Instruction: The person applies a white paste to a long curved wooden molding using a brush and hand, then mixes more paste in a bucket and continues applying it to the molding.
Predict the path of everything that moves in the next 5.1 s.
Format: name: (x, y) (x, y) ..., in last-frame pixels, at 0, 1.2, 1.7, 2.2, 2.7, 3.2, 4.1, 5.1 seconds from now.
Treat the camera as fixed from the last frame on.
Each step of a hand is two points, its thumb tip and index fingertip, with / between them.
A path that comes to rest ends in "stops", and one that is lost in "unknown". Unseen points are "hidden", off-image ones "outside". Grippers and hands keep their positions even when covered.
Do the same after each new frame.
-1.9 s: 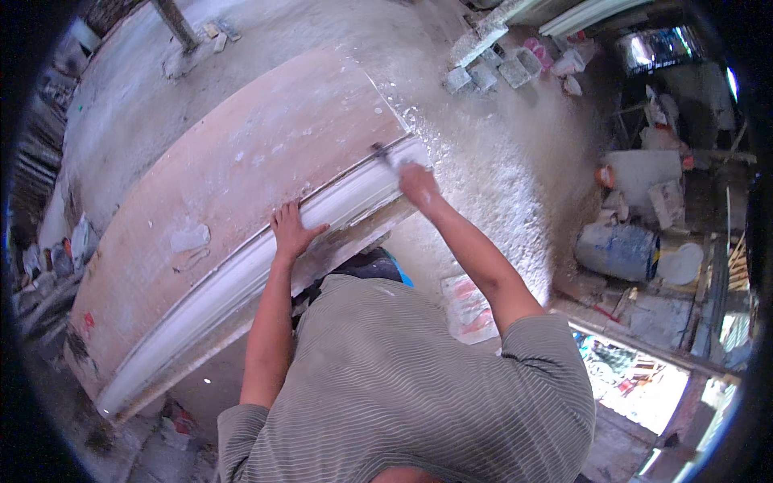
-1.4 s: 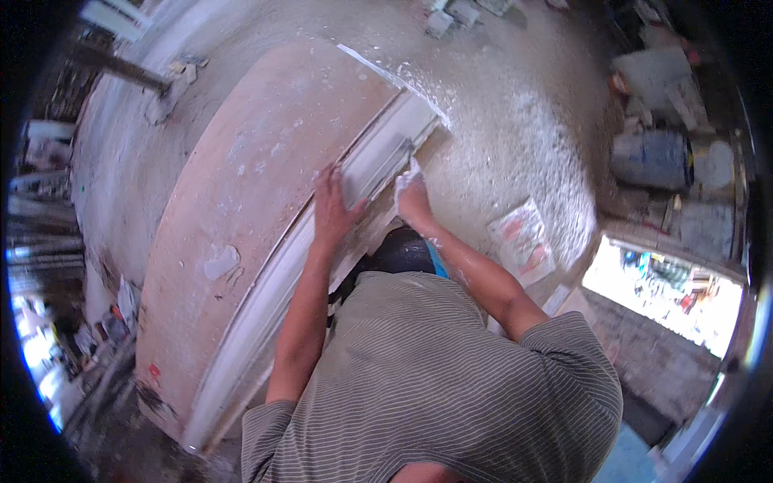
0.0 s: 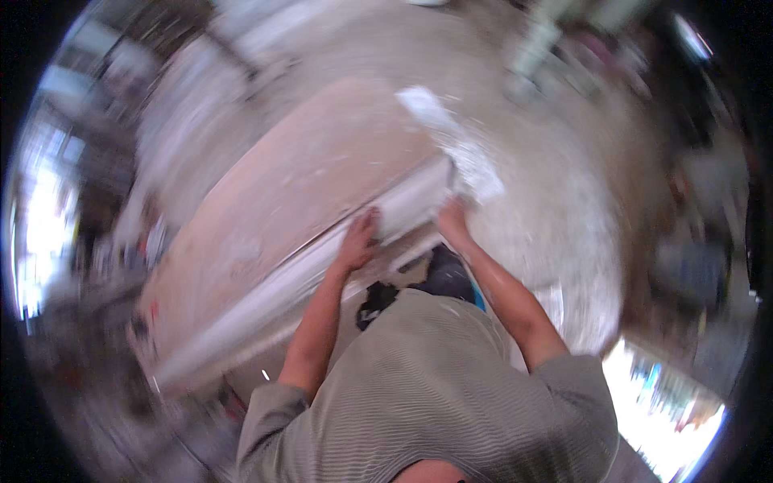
metal putty scraper: (452, 181) hidden hidden hidden (363, 294) (396, 243) (314, 264) (278, 254)
paintbrush with red handle: hidden outside outside (376, 482) (334, 439) (274, 359) (296, 297) (349, 254)
left hand: (376, 246)/(378, 212) (398, 468)/(396, 465) outside outside outside (279, 362)/(274, 359) (282, 301)/(286, 296) (278, 264)/(281, 259)
right hand: (440, 212)/(441, 205) (305, 309)/(310, 307) (315, 309)/(311, 305) (278, 376)/(277, 369) (368, 302)/(374, 295) (403, 254)/(405, 247) (323, 285)/(329, 265) (343, 263)/(344, 252)

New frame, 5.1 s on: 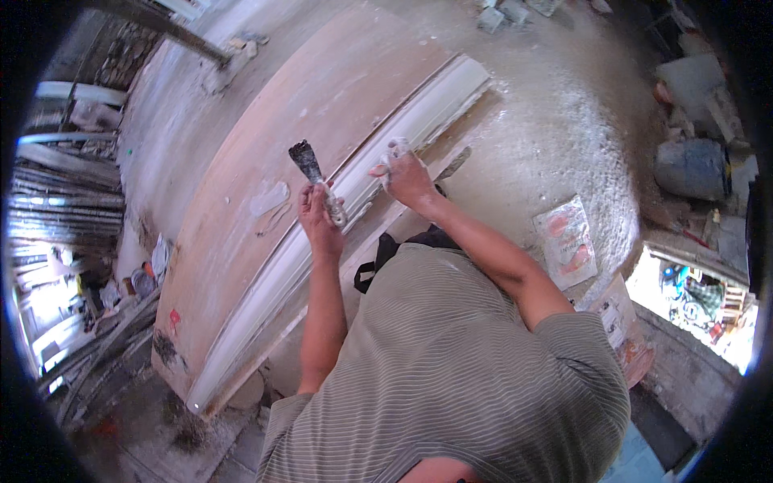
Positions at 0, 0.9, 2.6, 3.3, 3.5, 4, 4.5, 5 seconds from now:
metal putty scraper: (314, 175) (381, 184) (437, 128) (438, 132) (450, 114) (471, 93) (436, 117) (443, 129)
paintbrush with red handle: (389, 162) (467, 145) (524, 135) (521, 126) (521, 125) (527, 126) (535, 133) (521, 128)
left hand: (316, 185)/(317, 182) (378, 196)/(371, 198) (437, 140)/(427, 138) (443, 136)/(431, 136) (448, 126)/(439, 125) (475, 101)/(463, 99) (436, 126)/(430, 116) (433, 146)/(430, 138)
right hand: (385, 174)/(383, 162) (467, 146)/(465, 137) (523, 135)/(520, 132) (519, 127)/(516, 123) (519, 129)/(516, 125) (523, 130)/(521, 126) (532, 136)/(530, 132) (518, 131)/(516, 128)

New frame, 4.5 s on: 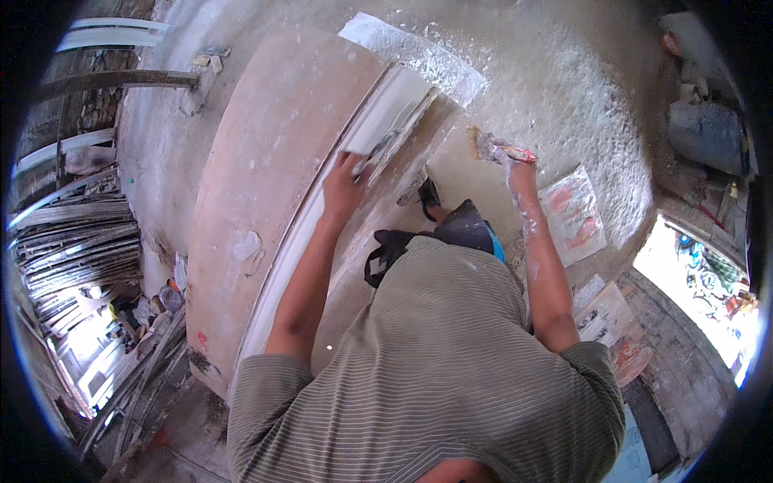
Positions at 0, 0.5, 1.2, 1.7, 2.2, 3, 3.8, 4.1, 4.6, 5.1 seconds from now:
metal putty scraper: (373, 155) (386, 163) (391, 154) (387, 130) (393, 129) (436, 88) (428, 89) (399, 126) (369, 194) (345, 261)
paintbrush with red handle: (498, 149) (480, 145) (480, 155) (458, 129) (458, 86) (435, 41) (442, 59) (415, 97) (392, 173) (365, 202)
left hand: (374, 166)/(367, 155) (377, 185)/(373, 177) (384, 176)/(377, 167) (387, 141)/(393, 135) (366, 139)/(375, 136) (398, 226)/(400, 221) (404, 212)/(406, 206) (406, 205)/(408, 199) (370, 191)/(376, 180) (360, 252)/(351, 252)
right hand: (496, 150)/(494, 143) (478, 147)/(476, 141) (476, 157)/(473, 152) (446, 129)/(451, 126) (438, 112)/(434, 101) (444, 72)/(436, 71) (440, 89)/(438, 80) (416, 119)/(413, 101) (400, 182)/(388, 174) (369, 202)/(366, 198)

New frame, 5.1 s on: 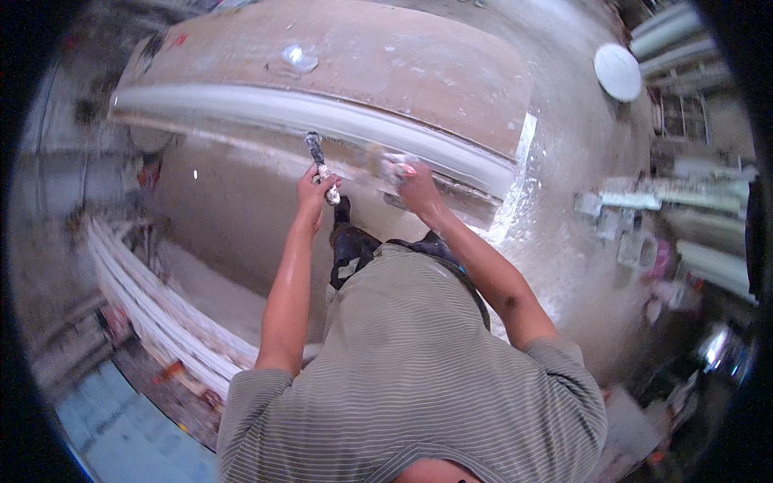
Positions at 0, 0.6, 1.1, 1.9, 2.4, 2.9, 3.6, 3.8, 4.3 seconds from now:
metal putty scraper: (320, 163) (322, 138) (404, 174) (372, 140) (365, 117) (488, 156) (484, 152) (413, 119) (417, 78)
paintbrush with red handle: (391, 167) (439, 193) (487, 248) (492, 202) (468, 154) (514, 301) (511, 306) (510, 288) (499, 168)
left hand: (334, 175)/(330, 166) (307, 148)/(317, 137) (390, 177)/(394, 169) (359, 147)/(359, 145) (350, 125)/(358, 118) (466, 150)/(478, 150) (471, 145)/(472, 141) (412, 120)/(406, 123) (405, 87)/(404, 85)
right hand: (393, 170)/(394, 166) (445, 199)/(448, 191) (495, 250)/(495, 249) (509, 203)/(509, 202) (468, 161)/(469, 152) (519, 305)/(522, 303) (514, 314)/(515, 312) (509, 291)/(510, 287) (501, 169)/(499, 163)

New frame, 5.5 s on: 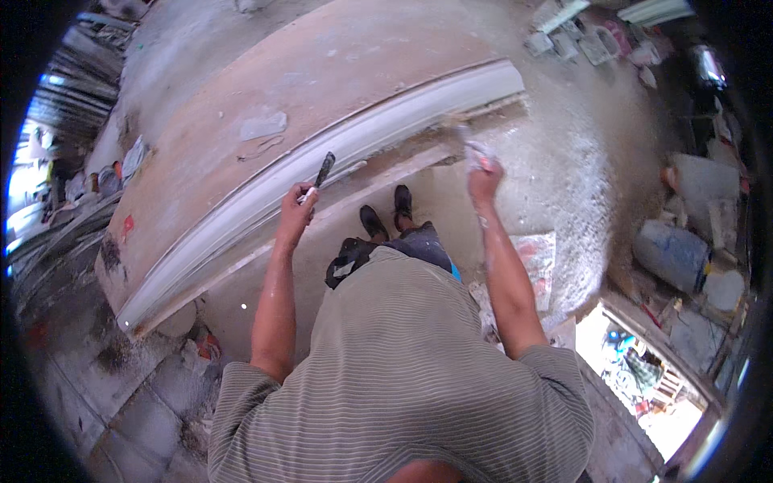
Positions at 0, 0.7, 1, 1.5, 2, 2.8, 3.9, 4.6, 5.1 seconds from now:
metal putty scraper: (320, 178) (279, 238) (270, 267) (241, 268) (282, 224) (244, 262) (160, 345) (127, 342) (123, 325)
paintbrush with red handle: (470, 142) (392, 136) (377, 124) (279, 155) (300, 151) (246, 196) (129, 317) (114, 322) (116, 307)
left hand: (316, 191)/(315, 189) (284, 254)/(281, 250) (276, 278)/(274, 274) (250, 276)/(248, 272) (289, 238)/(283, 234) (253, 271)/(252, 268) (164, 351)/(165, 349) (129, 346)/(129, 344) (125, 331)/(126, 326)
right hand: (471, 155)/(471, 150) (409, 134)/(408, 127) (396, 127)/(390, 116) (287, 144)/(289, 137) (315, 135)/(314, 130) (260, 176)/(260, 174) (132, 304)/(134, 304) (118, 313)/(120, 313) (117, 298)/(120, 295)

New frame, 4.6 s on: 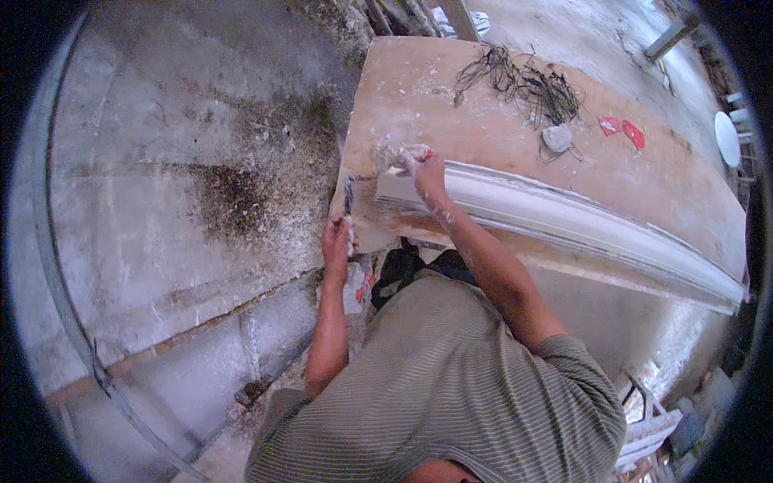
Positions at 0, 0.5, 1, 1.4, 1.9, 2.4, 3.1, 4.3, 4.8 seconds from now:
metal putty scraper: (349, 211) (374, 177) (395, 176) (374, 171) (370, 128) (395, 151) (388, 135) (386, 156) (383, 157)
paintbrush with red handle: (402, 158) (438, 141) (414, 165) (364, 164) (356, 181) (372, 173) (368, 175) (369, 113) (369, 113)
left hand: (350, 224)/(348, 219) (371, 189)/(375, 182) (393, 181)/(402, 180) (382, 189)/(369, 175) (375, 187)/(366, 180) (391, 174)/(378, 157) (384, 177)/(376, 173) (388, 179)/(390, 178) (389, 184)/(388, 182)
right hand: (412, 151)/(415, 156) (454, 133)/(454, 135) (413, 184)/(396, 168) (374, 170)/(373, 162) (346, 102)/(353, 101) (382, 99)/(386, 96) (385, 88)/(387, 90) (382, 111)/(389, 91) (377, 104)/(382, 88)

